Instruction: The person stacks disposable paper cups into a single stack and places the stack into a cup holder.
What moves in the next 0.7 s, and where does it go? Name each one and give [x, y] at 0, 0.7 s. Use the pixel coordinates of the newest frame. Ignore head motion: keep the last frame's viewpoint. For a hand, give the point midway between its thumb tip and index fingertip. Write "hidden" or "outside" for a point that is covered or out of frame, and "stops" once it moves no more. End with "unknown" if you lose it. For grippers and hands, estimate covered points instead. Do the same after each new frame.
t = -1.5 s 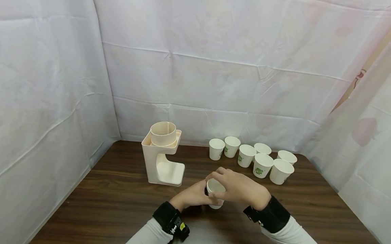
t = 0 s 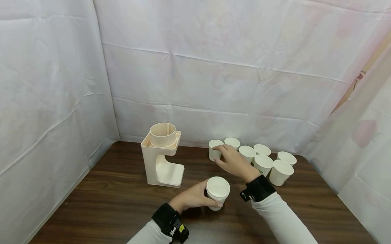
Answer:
right hand: [214, 154] [213, 144]

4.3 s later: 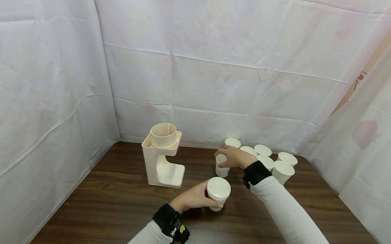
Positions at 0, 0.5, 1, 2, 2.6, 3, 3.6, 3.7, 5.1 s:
white paper cup with green logo: [222, 165] [227, 167] [233, 170] [231, 175] [222, 184] [220, 186] [217, 190] [218, 190] hidden
right hand: [216, 162] [221, 165] [228, 167] [224, 171] [215, 182] [212, 186] [210, 193] [210, 194] [223, 186]

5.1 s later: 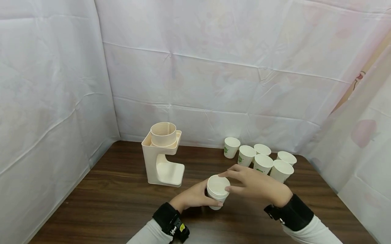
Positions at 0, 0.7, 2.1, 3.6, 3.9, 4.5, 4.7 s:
white paper cup with green logo: [263, 164] [263, 164] [260, 167] [259, 165] [257, 164] [253, 165] [250, 166]
right hand: [222, 185] [247, 172] [256, 160] [255, 157] [252, 157] [247, 157] [244, 158]

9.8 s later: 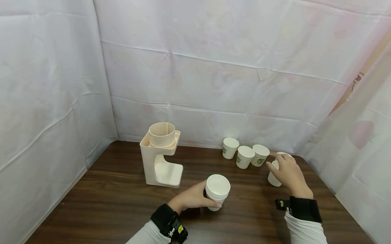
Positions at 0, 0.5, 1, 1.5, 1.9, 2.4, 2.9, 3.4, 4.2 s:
white paper cup with green logo: [277, 174] [276, 174] [276, 175] [275, 177] [275, 177] [273, 174] [270, 167] [264, 162] [247, 164]
right hand: [269, 160] [273, 163] [272, 165] [271, 167] [271, 168] [270, 165] [267, 158] [262, 154] [248, 158]

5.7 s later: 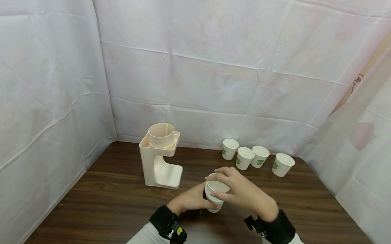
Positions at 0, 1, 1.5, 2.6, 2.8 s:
right hand: [210, 189] [212, 183] [228, 169] [242, 158] [242, 156]

